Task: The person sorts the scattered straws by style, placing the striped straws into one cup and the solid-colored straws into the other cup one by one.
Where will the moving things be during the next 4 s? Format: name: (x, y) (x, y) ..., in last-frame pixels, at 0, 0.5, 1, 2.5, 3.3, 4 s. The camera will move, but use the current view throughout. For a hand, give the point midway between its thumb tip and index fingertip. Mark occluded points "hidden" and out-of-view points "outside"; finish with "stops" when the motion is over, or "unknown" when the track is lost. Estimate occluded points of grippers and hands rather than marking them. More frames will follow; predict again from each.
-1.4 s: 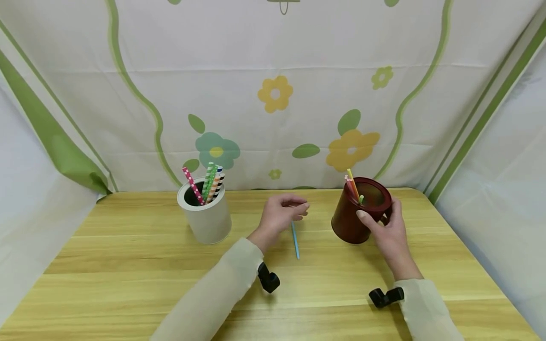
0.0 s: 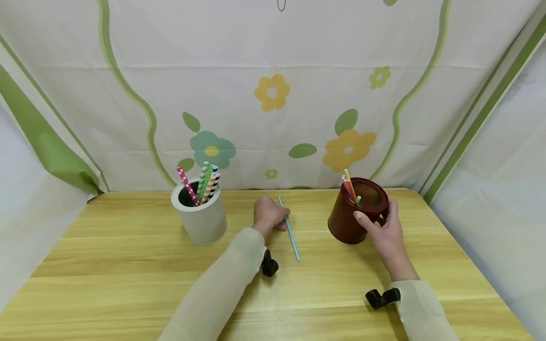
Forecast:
solid light blue straw: (289, 228) (291, 228) (295, 207) (324, 166) (346, 187) (347, 191)
left hand: (285, 217) (285, 213) (289, 192) (319, 156) (344, 181) (349, 194)

